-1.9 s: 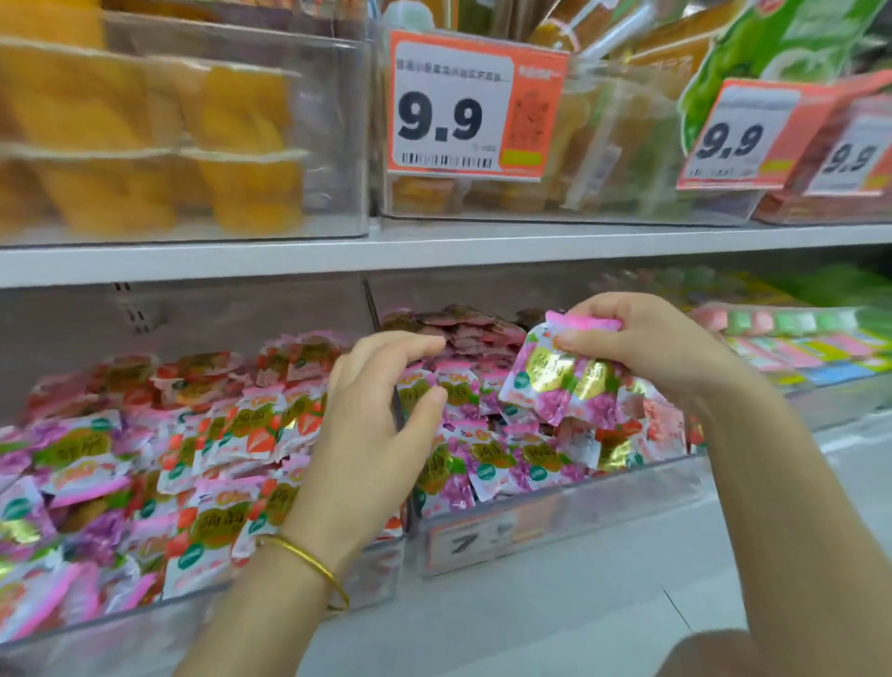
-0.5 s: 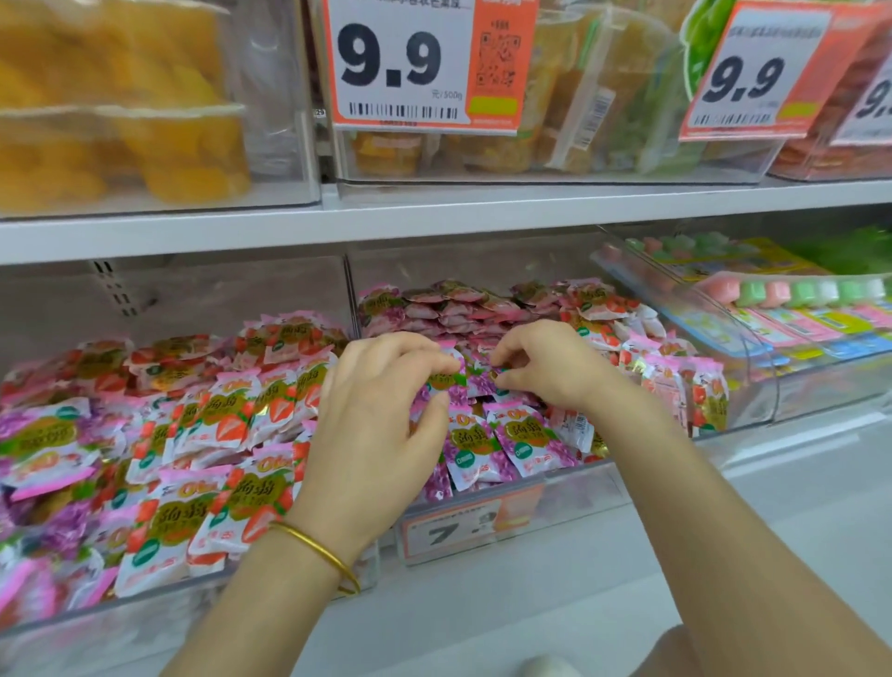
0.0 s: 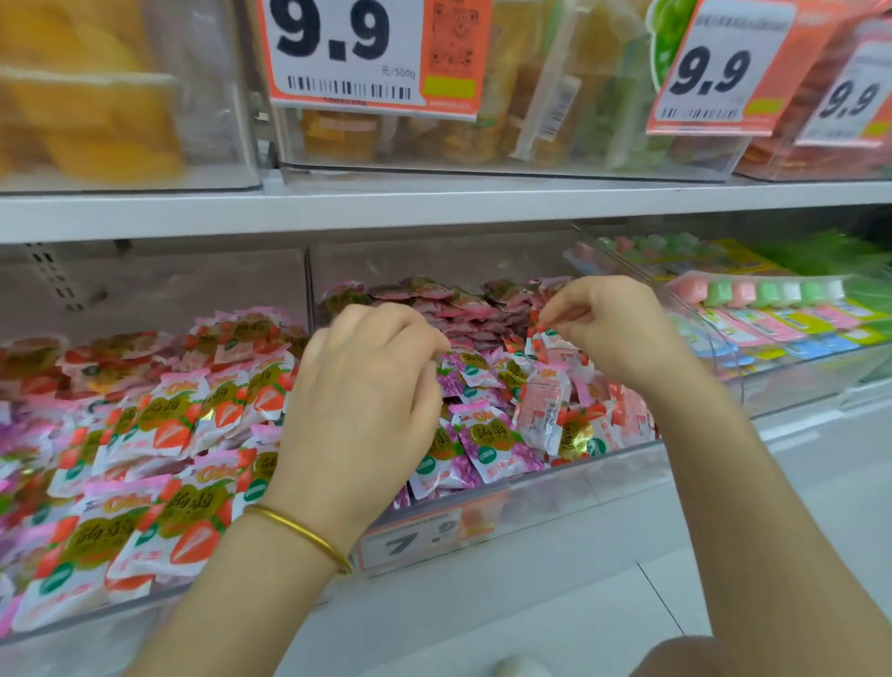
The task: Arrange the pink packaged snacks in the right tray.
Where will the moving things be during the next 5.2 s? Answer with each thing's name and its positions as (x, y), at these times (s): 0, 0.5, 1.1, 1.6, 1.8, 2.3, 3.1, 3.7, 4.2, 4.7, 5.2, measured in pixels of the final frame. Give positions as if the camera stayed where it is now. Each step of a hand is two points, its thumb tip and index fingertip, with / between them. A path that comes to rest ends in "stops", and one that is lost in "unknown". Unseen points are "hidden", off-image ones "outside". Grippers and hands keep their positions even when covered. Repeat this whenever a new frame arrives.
pink strawberry jelly pouch: (541, 405) (547, 403) (486, 336) (481, 358) (481, 363) (368, 350) (102, 316) (140, 343) (146, 346) (152, 349) hidden
pink strawberry jelly pouch: (580, 434) (580, 434) (580, 434) (564, 434) (572, 433) (428, 351) (113, 314) (139, 343) (173, 341) (206, 340) hidden
left hand: (421, 366)/(438, 353) (432, 377)/(445, 369) (464, 359)/(471, 341) (475, 364)/(483, 326) (471, 366)/(473, 322) (409, 362)/(417, 310) outside outside outside outside outside
right hand: (567, 319)/(540, 319) (543, 369)/(555, 350) (526, 309)/(524, 310) (575, 431)/(590, 417) (590, 420)/(576, 398) (411, 347)/(416, 343) (130, 310)/(155, 298) (170, 333)/(179, 269) (101, 323)/(128, 317) outside/(9, 387) outside/(37, 330)

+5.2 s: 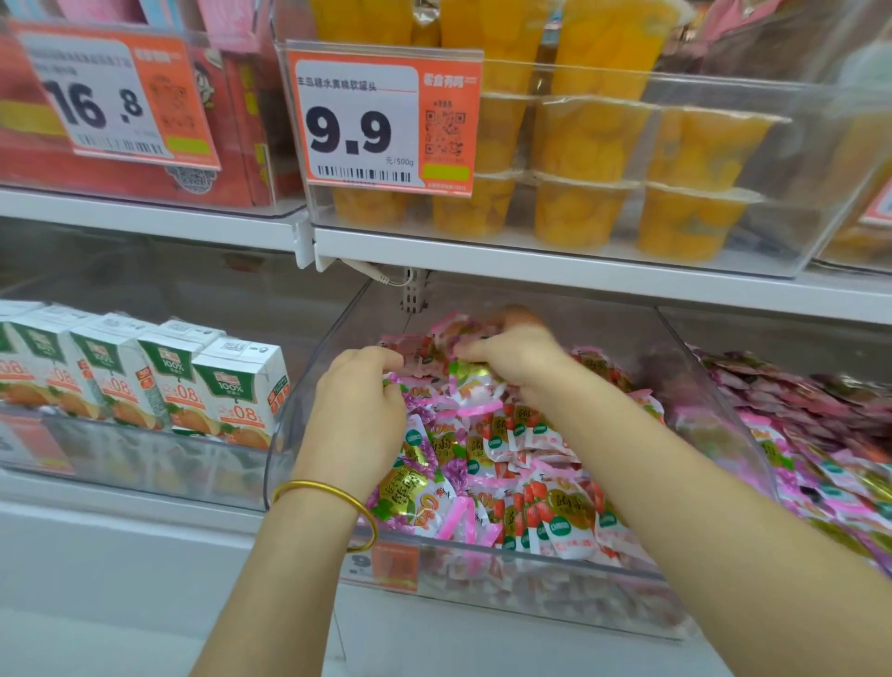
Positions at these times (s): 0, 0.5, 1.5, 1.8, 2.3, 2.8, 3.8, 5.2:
purple grape jelly pouches: (474, 380) (678, 412) outside outside outside outside (885, 559) (885, 559)
pink strawberry jelly pouches: hidden hidden hidden hidden hidden outside outside (723, 414)
left hand: (382, 374)/(399, 345) (652, 393)/(656, 362) outside outside outside outside outside (735, 423)/(739, 377)
right hand: (449, 350)/(476, 333) (672, 392)/(674, 379) outside outside outside outside outside (726, 409)/(713, 401)

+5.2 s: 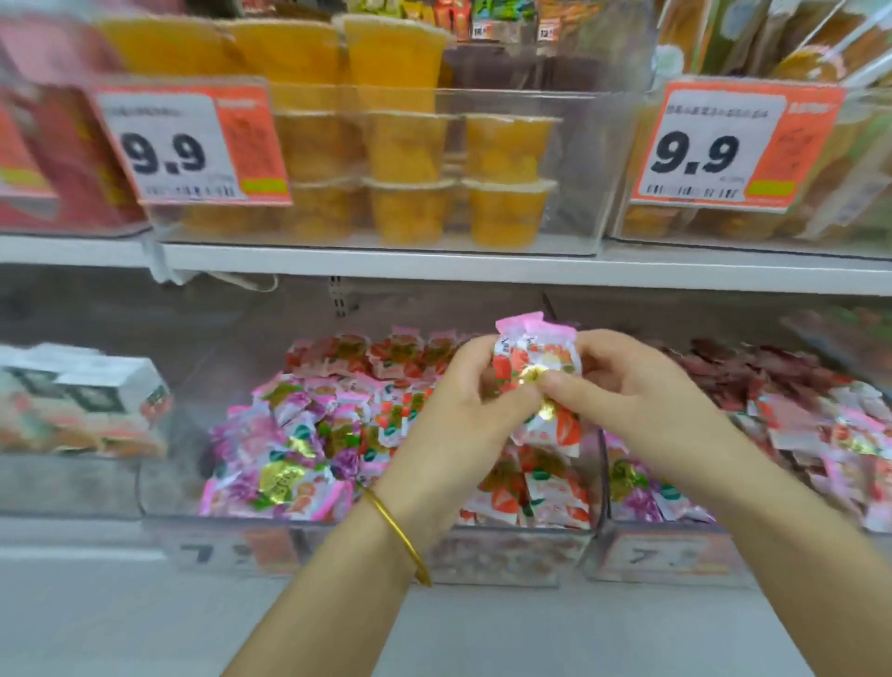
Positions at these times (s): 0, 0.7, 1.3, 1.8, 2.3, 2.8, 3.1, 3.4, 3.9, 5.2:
pink strawberry jelly pouches: (538, 380) (336, 338) (339, 350) hidden hidden hidden hidden hidden hidden hidden
purple grape jelly pouches: hidden hidden (279, 394) (279, 394) (284, 392) (382, 364) (552, 387) (780, 385) (738, 401) (716, 412)
left hand: (544, 387)/(547, 346) (302, 396)/(296, 373) (261, 407)/(262, 379) (229, 411)/(242, 365) (244, 422)/(252, 373) (364, 359)/(353, 327) (566, 396)/(528, 307) (644, 414)/(645, 371) (644, 412)/(653, 402) (651, 418)/(650, 421)
right hand: (533, 375)/(531, 369) (326, 324)/(338, 321) (340, 338)/(351, 311) (281, 359)/(310, 376) (289, 402)/(307, 381) (398, 373)/(411, 353) (543, 380)/(540, 377) (755, 368)/(798, 383) (735, 374)/(758, 364) (799, 396)/(744, 372)

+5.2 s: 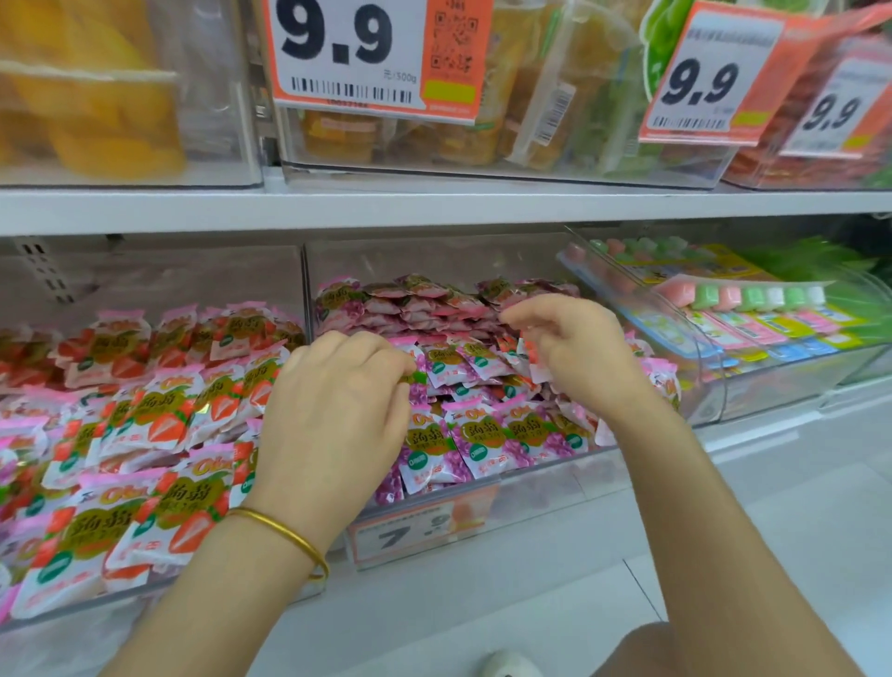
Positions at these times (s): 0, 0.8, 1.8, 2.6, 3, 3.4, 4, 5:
pink strawberry jelly pouches: hidden (544, 346) (540, 345) (419, 308) (115, 394) outside outside outside
left hand: (396, 382)/(403, 383) (448, 395)/(449, 390) (447, 392)/(453, 392) (423, 342)/(450, 315) (138, 398)/(133, 366) outside outside outside
right hand: (547, 330)/(504, 313) (553, 341)/(573, 348) (552, 361)/(559, 321) (427, 335)/(436, 290) (185, 417)/(176, 345) outside/(16, 351) outside outside

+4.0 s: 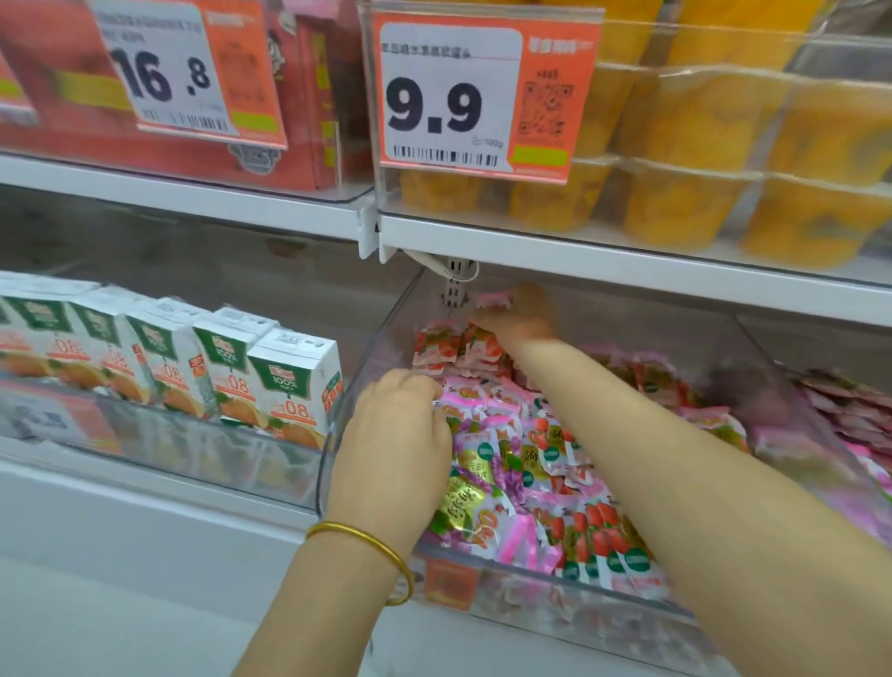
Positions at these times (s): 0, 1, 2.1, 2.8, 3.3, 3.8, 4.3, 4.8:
purple grape jelly pouches: (463, 412) (464, 413) (570, 402) outside outside outside outside outside
left hand: (426, 399)/(434, 381) (417, 421)/(439, 391) (557, 405)/(530, 350) outside outside outside outside outside
right hand: (469, 306)/(482, 306) (459, 422)/(486, 405) (554, 375)/(547, 365) outside outside outside outside outside

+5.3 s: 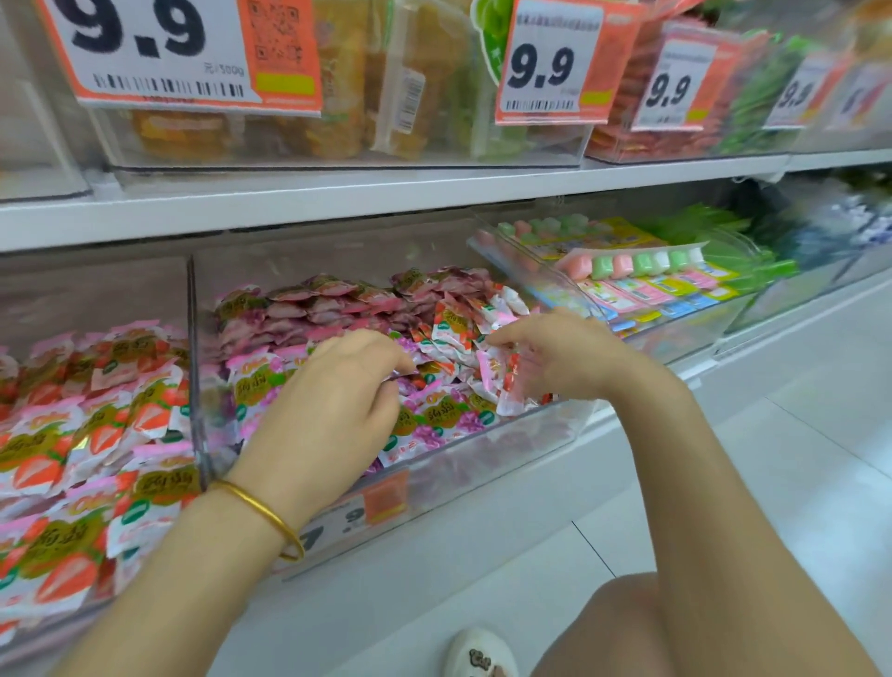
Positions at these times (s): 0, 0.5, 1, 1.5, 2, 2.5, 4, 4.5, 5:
pink strawberry jelly pouches: (505, 374) (443, 307) (239, 350) outside outside outside outside outside hidden
left hand: (382, 381)/(411, 368) (409, 346)/(381, 281) (246, 324)/(239, 296) outside outside outside outside outside outside
right hand: (524, 376)/(479, 332) (447, 312)/(453, 279) (327, 303)/(329, 320) (115, 317)/(134, 331) outside outside outside outside outside

